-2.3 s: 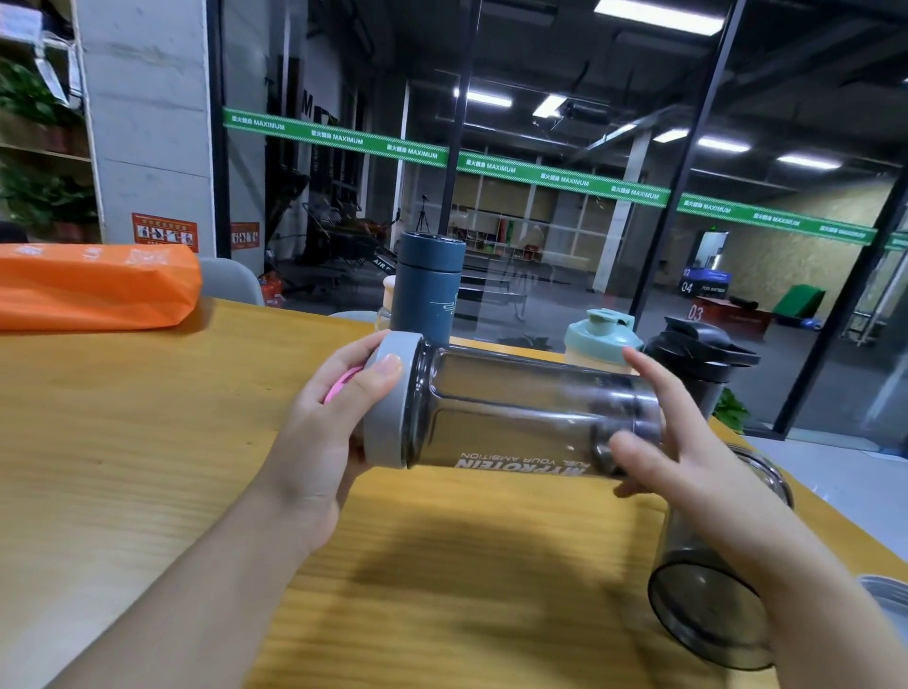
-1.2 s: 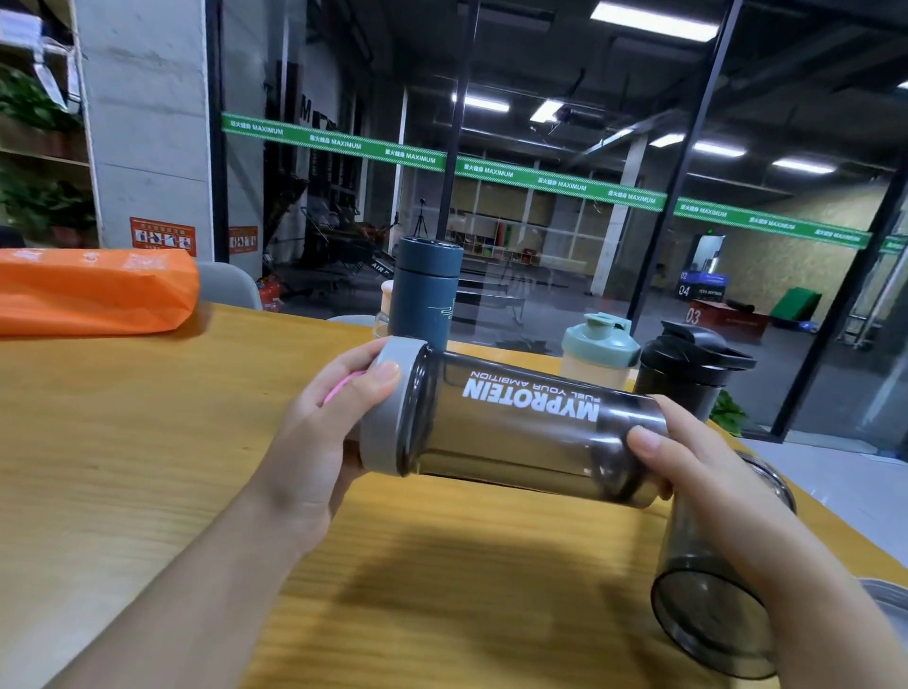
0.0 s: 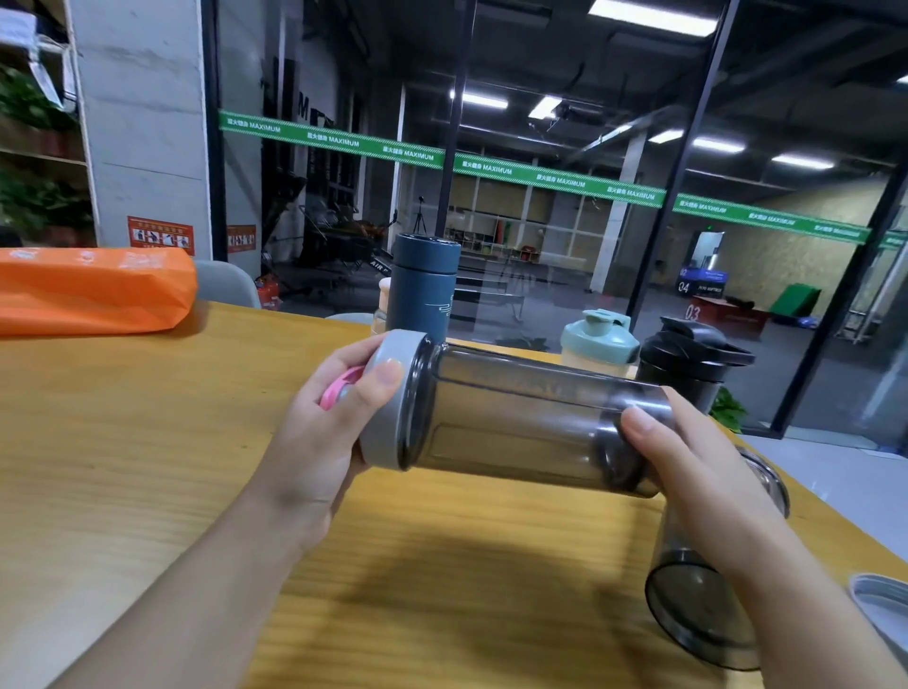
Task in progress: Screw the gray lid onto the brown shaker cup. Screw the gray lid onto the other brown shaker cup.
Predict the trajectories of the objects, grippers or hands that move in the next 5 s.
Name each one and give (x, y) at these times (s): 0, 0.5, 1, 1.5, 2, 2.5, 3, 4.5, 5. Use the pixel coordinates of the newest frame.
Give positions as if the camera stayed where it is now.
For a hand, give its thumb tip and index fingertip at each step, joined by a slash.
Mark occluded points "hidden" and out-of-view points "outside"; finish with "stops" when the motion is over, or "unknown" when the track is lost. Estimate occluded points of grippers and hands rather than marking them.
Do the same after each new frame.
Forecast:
translucent brown shaker cup: (539, 419) (533, 417) (543, 425) (550, 416) (552, 386) (576, 347) (504, 416) stops
gray lid with pink cap: (383, 399) (377, 404) (386, 424) (389, 401) (403, 337) (526, 221) (508, 319) (502, 315) (502, 315)
translucent brown shaker cup: (707, 570) (707, 570) (707, 570) (707, 570) (707, 570) (707, 570) (707, 570) (867, 566) outside
left hand: (398, 372)/(408, 344) (389, 364)/(404, 354) (408, 372)/(430, 378) (402, 372)/(405, 340) (444, 360)/(459, 336) (586, 245)/(545, 232) (555, 343)/(477, 289) (604, 553)/(597, 524) unknown
right hand: (638, 422)/(603, 418) (609, 438)/(595, 374) (610, 446)/(618, 364) (631, 407)/(609, 372) (638, 377)/(605, 383) (680, 360)/(674, 331) (621, 391)/(645, 359) (688, 464)/(744, 424) (776, 403)/(738, 380)

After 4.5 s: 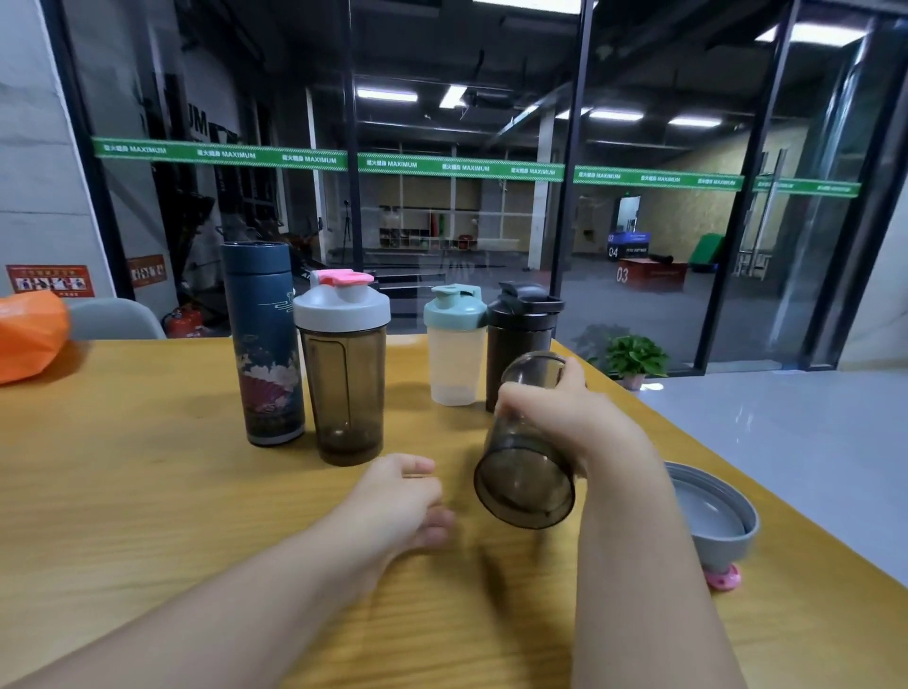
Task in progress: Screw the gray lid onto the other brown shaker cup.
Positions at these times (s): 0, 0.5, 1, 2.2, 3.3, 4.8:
translucent brown shaker cup: (531, 443) (519, 376) (609, 346) (382, 332) (280, 377) (332, 421)
gray lid with pink cap: (708, 520) (708, 520) (630, 502) (355, 417) (266, 371) (298, 422)
right hand: (488, 401)/(554, 361) (512, 336)/(508, 323) (615, 314)/(580, 314) (439, 346)/(436, 323) (344, 442)/(388, 307) (398, 483)/(334, 380)

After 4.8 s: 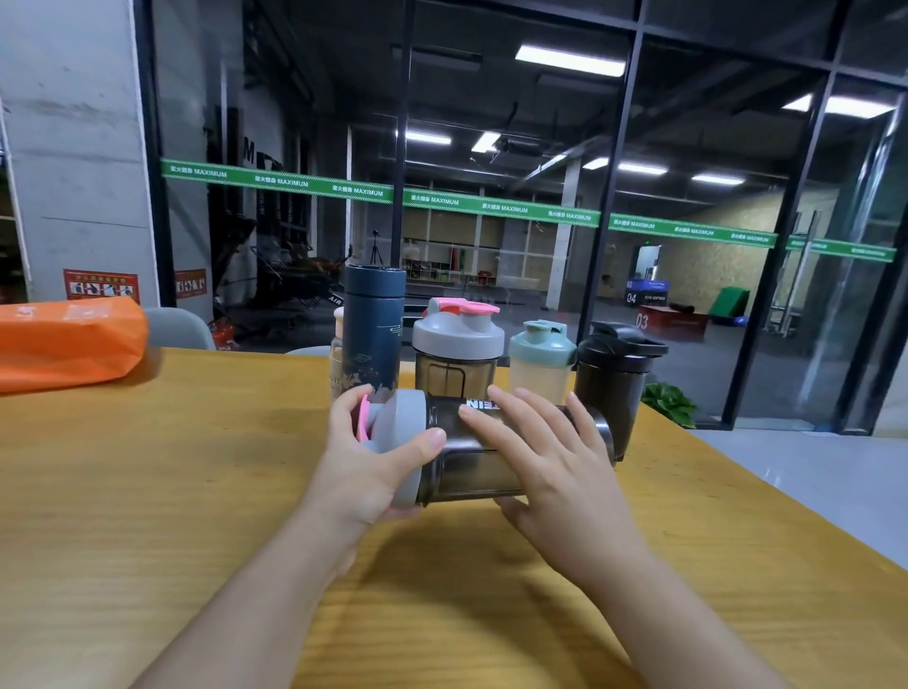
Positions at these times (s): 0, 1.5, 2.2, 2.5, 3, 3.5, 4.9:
translucent brown shaker cup: (504, 449) (534, 453) (537, 453) (536, 450) (530, 457) (533, 450) (530, 445)
gray lid with pink cap: (397, 446) (421, 451) (417, 458) (416, 454) (410, 468) (410, 459) (412, 442)
left hand: (443, 432)/(382, 377) (463, 445)/(403, 381) (451, 432)/(411, 398) (451, 432)/(407, 394) (435, 415)/(413, 425) (433, 411)/(417, 420) (447, 434)/(397, 371)
right hand: (512, 519)/(466, 407) (588, 409)/(580, 436) (587, 406)/(584, 407) (590, 408)/(583, 410) (586, 412)/(579, 405) (585, 407)/(586, 398) (575, 417)/(568, 417)

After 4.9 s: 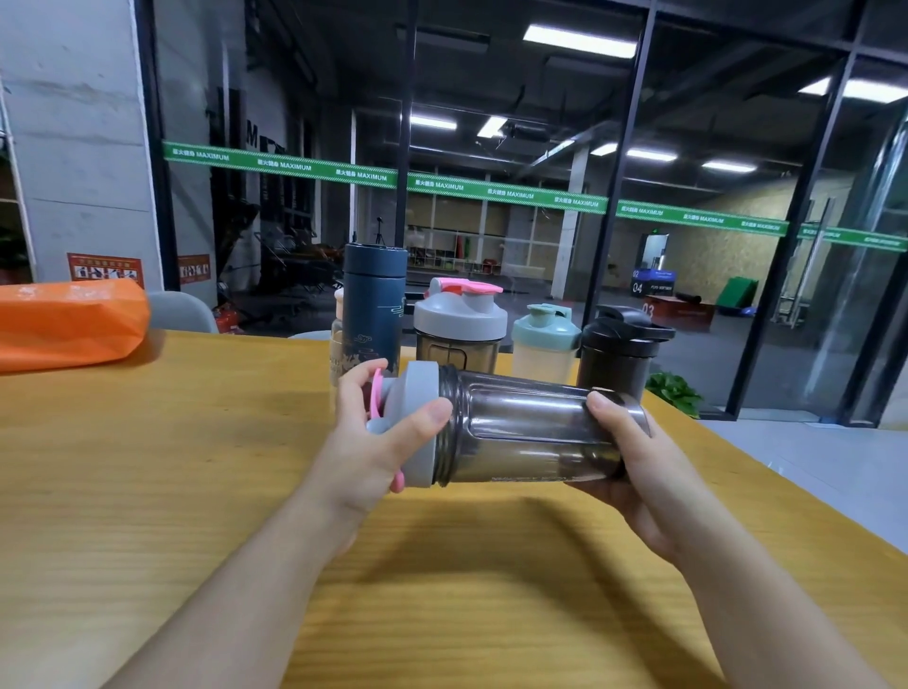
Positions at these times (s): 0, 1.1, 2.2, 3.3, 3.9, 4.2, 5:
translucent brown shaker cup: (532, 428) (534, 429) (511, 441) (497, 452) (501, 464) stops
gray lid with pink cap: (411, 422) (415, 421) (392, 443) (383, 451) stops
left hand: (446, 413)/(397, 351) (449, 436)/(384, 334) (430, 414)/(407, 409) (414, 427)/(393, 407) (412, 436)/(398, 412) (411, 434)/(403, 415) (415, 424)/(396, 413)
right hand: (578, 400)/(571, 400) (590, 399)/(563, 414) (575, 425)/(562, 391) (563, 462)/(548, 411) (574, 428)/(538, 461) (575, 420)/(534, 453) (581, 477)/(534, 458)

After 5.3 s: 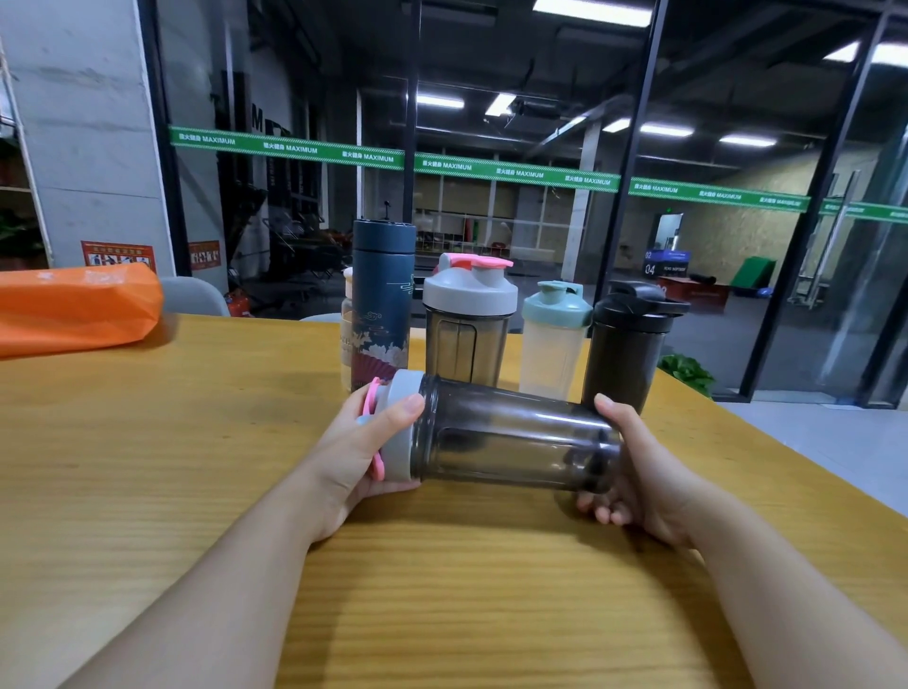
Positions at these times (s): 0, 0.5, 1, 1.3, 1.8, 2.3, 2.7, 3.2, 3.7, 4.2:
left hand: (426, 405)/(407, 384) (422, 405)/(400, 379) (425, 411)/(404, 382) (425, 403)/(392, 353) (417, 386)/(408, 365) (418, 387)/(408, 378) (423, 400)/(409, 366) (419, 398)/(409, 371) stops
right hand: (591, 399)/(549, 457) (576, 445)/(553, 396) (587, 462)/(561, 391) (600, 463)/(561, 391) (584, 482)/(565, 386) (575, 490)/(556, 391) (578, 427)/(548, 423) (555, 463)/(554, 391) (551, 432)/(542, 438) (572, 469)/(553, 397)

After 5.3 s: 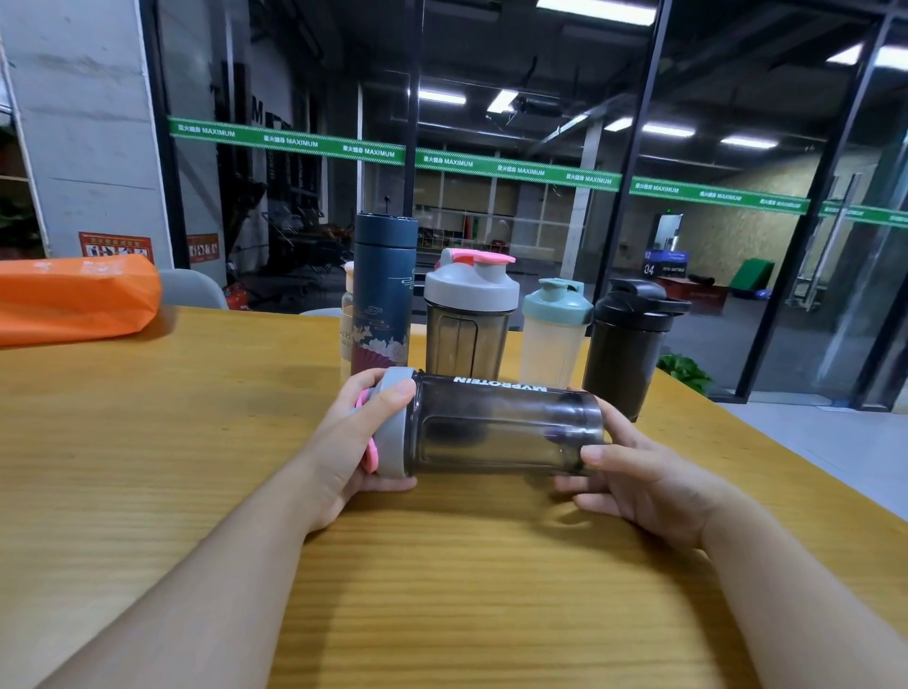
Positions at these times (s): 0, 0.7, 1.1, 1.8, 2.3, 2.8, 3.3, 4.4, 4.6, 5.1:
translucent brown shaker cup: (506, 426) (509, 432) (508, 430) (509, 433) (504, 426) (505, 429) (504, 428) (530, 417) (552, 398) (559, 385)
gray lid with pink cap: (389, 422) (392, 424) (392, 423) (392, 424) (391, 421) (392, 422) (390, 422) (432, 407) (458, 381) (465, 373)
left hand: (422, 384)/(407, 372) (416, 390)/(412, 373) (420, 391)/(414, 371) (423, 385)/(415, 373) (415, 387)/(410, 369) (414, 388)/(409, 371) (422, 388)/(410, 371) (464, 418)/(436, 339) (493, 421)/(452, 309) (485, 372)/(453, 317)
right hand: (579, 469)/(552, 396) (585, 394)/(536, 458) (588, 470)/(555, 389) (581, 394)/(543, 446) (578, 456)/(550, 393) (585, 390)/(540, 447) (583, 468)/(554, 388) (607, 385)/(568, 424) (622, 378)/(606, 342) (524, 434)/(575, 336)

